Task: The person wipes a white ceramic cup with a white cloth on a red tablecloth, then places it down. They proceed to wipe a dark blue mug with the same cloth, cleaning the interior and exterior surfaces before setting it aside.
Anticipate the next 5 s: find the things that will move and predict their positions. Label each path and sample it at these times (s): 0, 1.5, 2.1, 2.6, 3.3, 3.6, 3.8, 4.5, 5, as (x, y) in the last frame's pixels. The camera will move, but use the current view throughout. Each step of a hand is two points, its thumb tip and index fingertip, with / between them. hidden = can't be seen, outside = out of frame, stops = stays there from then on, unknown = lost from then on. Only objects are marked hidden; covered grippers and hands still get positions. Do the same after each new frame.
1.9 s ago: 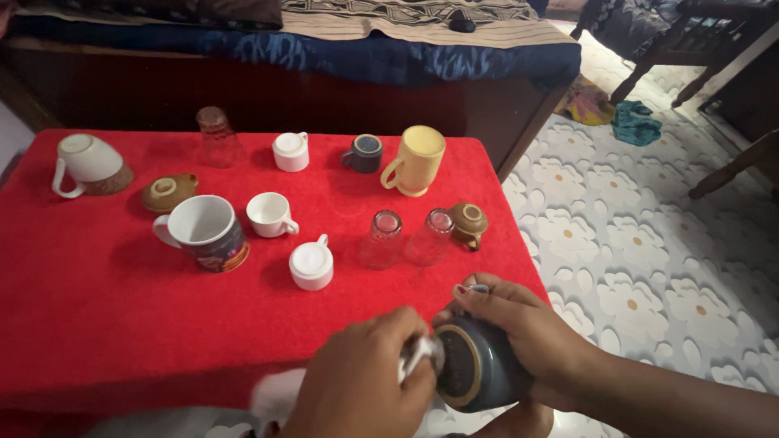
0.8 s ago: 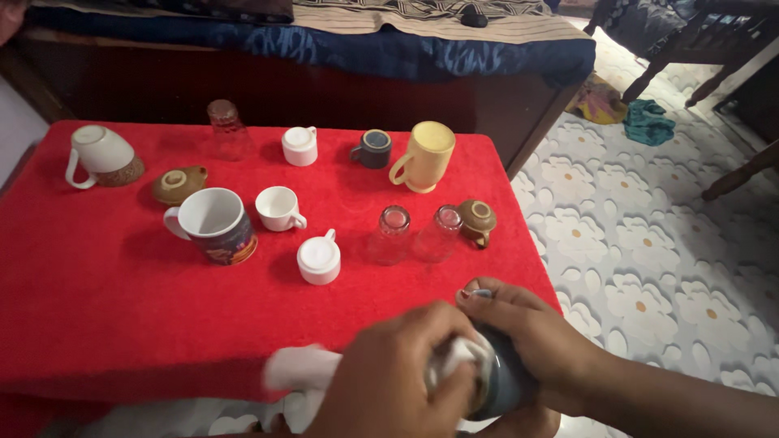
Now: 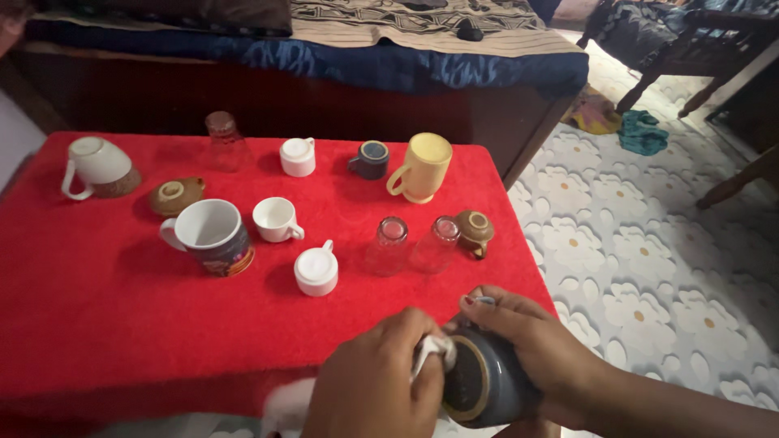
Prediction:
dark blue mug: (487, 377) (508, 366) (494, 377) (507, 377) (503, 373) (497, 378) (500, 370) (497, 382) (490, 372)
white cloth: (430, 355) (474, 402) (439, 358) (461, 390) (454, 374) (446, 360) (462, 404) (451, 374) (442, 394)
left hand: (433, 366)/(433, 338) (481, 406)/(480, 375) (447, 370)/(441, 346) (468, 403)/(468, 367) (458, 380)/(457, 345) (454, 372)/(450, 345) (467, 409)/(466, 378) (460, 378)/(452, 351) (461, 382)/(449, 358)
right hand: (470, 300)/(461, 313) (486, 290)/(477, 303) (478, 298)/(468, 312) (478, 298)/(469, 308) (478, 297)/(468, 309) (474, 296)/(463, 313) (478, 296)/(468, 308) (466, 305)/(453, 315) (467, 299)/(460, 311)

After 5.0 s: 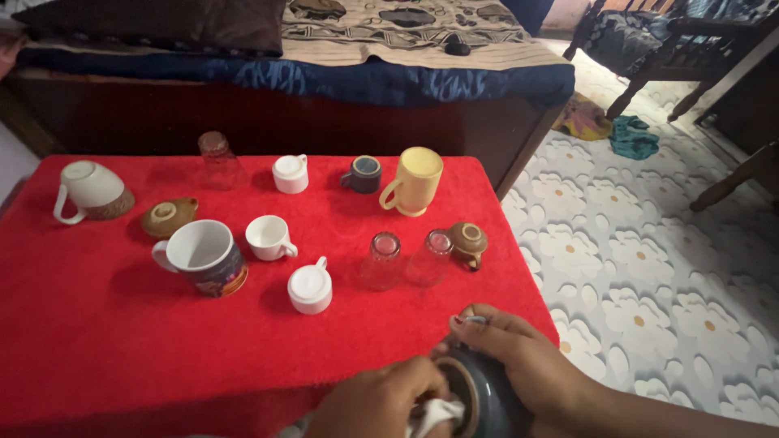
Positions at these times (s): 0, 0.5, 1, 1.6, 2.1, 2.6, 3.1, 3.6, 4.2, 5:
dark blue mug: (481, 392) (476, 389) (479, 393) (493, 399) (483, 400) (498, 399) (487, 381) (482, 391) (485, 362) (466, 376)
white cloth: (433, 416) (421, 410) (416, 392) (443, 382) (427, 352) (317, 367) (343, 370) (416, 366) (422, 381) (424, 380)
left hand: (451, 403)/(439, 379) (435, 412)/(430, 385) (422, 401)/(422, 371) (454, 388)/(449, 359) (446, 365)/(436, 346) (470, 396)/(452, 372) (481, 424)/(475, 403) (429, 354)/(426, 348) (426, 375)/(419, 389) (422, 344)/(425, 327)
right hand: (456, 318)/(450, 330) (461, 310)/(456, 327) (460, 313)/(455, 327) (461, 318)/(455, 325) (461, 324)/(457, 334) (465, 322)/(458, 324) (471, 314)/(469, 323) (473, 312)/(463, 322) (491, 292)/(476, 307) (458, 315)/(454, 323)

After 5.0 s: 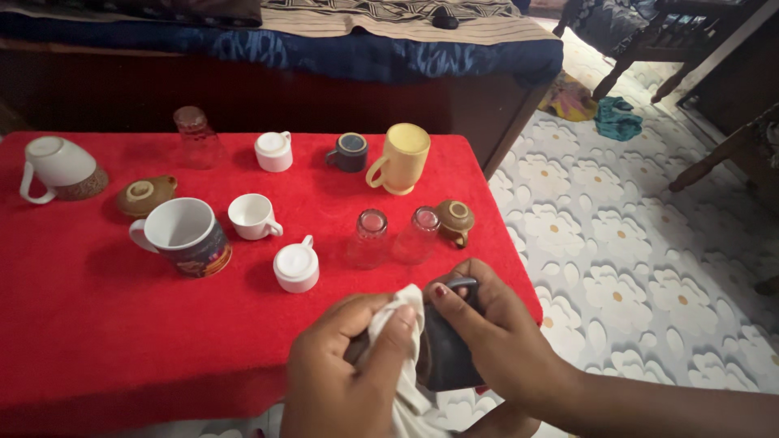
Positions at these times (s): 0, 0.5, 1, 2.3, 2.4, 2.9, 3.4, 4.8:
dark blue mug: (448, 348) (472, 355) (478, 378) (482, 389) (480, 389) (482, 388) (479, 386) (479, 365)
white cloth: (405, 353) (323, 359) (433, 380) (438, 362) (439, 365) (436, 364) (431, 357) (411, 387)
left hand: (403, 317)/(407, 300) (447, 413)/(453, 396) (432, 412)/(453, 386) (429, 389)/(447, 363) (426, 387)/(445, 361) (434, 392)/(452, 367) (424, 377)/(442, 353) (416, 398)/(433, 374)
right hand: (440, 288)/(436, 296) (452, 282)/(444, 297) (438, 300)/(430, 317) (439, 306)/(428, 324) (439, 307)/(425, 321) (439, 305)/(428, 321) (437, 300)/(430, 315) (457, 286)/(445, 298)

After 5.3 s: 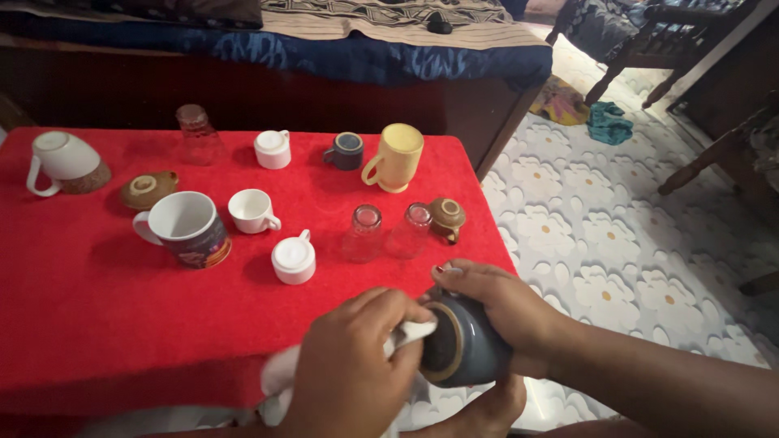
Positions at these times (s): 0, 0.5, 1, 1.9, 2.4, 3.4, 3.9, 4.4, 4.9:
white cloth: (410, 332) (422, 341) (425, 363) (400, 340) (409, 328) (416, 371) (402, 345) (399, 321) (418, 374)
left hand: (415, 344)/(419, 324) (429, 349)/(434, 329) (431, 367)/(437, 349) (411, 351)/(409, 333) (421, 337)/(418, 319) (427, 374)/(428, 361) (417, 351)/(417, 340) (413, 326)/(406, 314) (428, 384)/(426, 369)

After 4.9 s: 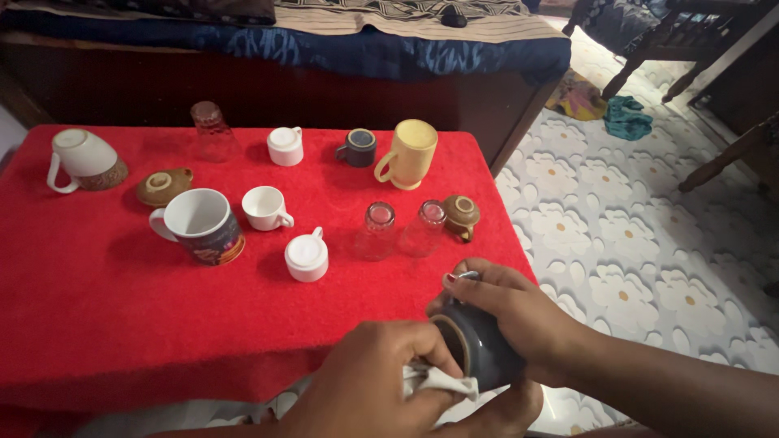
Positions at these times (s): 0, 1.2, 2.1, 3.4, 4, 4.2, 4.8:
dark blue mug: (477, 347) (492, 351) (494, 343) (499, 343) (510, 349) stops
white cloth: (436, 382) (458, 320) (329, 332) (321, 370) (326, 383) (341, 368) (320, 384)
left hand: (447, 393)/(445, 377) (447, 341)/(470, 310) (456, 348)/(476, 324) (453, 354)/(459, 342) (529, 374)/(531, 352) (530, 383)/(544, 348) (528, 384)/(508, 362)
right hand: (455, 279)/(448, 286) (479, 258)/(458, 277) (482, 257)/(460, 278) (526, 257)/(463, 294) (564, 302)/(468, 309) (537, 321)/(458, 318) (535, 301)/(460, 310)

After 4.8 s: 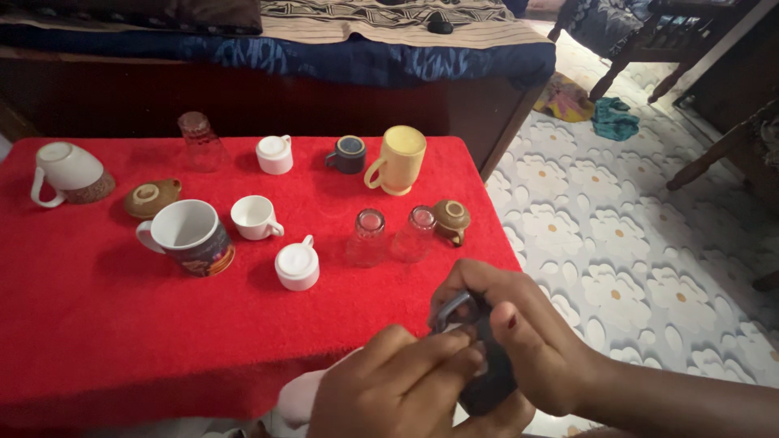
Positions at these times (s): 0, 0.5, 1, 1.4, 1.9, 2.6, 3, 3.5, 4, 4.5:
dark blue mug: (487, 359) (477, 362) (449, 346) (440, 337) (444, 338) (454, 311) (459, 310) (458, 308) (456, 324) (448, 338)
white cloth: (304, 395) (418, 376) (405, 378) (393, 353) (411, 357) (435, 338) (437, 335) (434, 332) (427, 315) (402, 328)
left hand: (510, 389)/(489, 369) (433, 327)/(438, 317) (414, 320)/(407, 312) (422, 330)/(407, 312) (407, 325)/(416, 301) (436, 350)/(436, 330) (439, 344)/(435, 324) (439, 342)/(433, 324) (428, 330)/(425, 311) (418, 320)/(414, 305)
right hand: (511, 308)/(445, 317) (507, 298)/(442, 294) (424, 381)/(416, 291) (442, 383)/(419, 291) (442, 378)/(410, 311) (468, 359)/(428, 292) (471, 358)/(434, 290) (465, 352)/(436, 287) (457, 363)/(424, 300) (455, 373)/(427, 318)

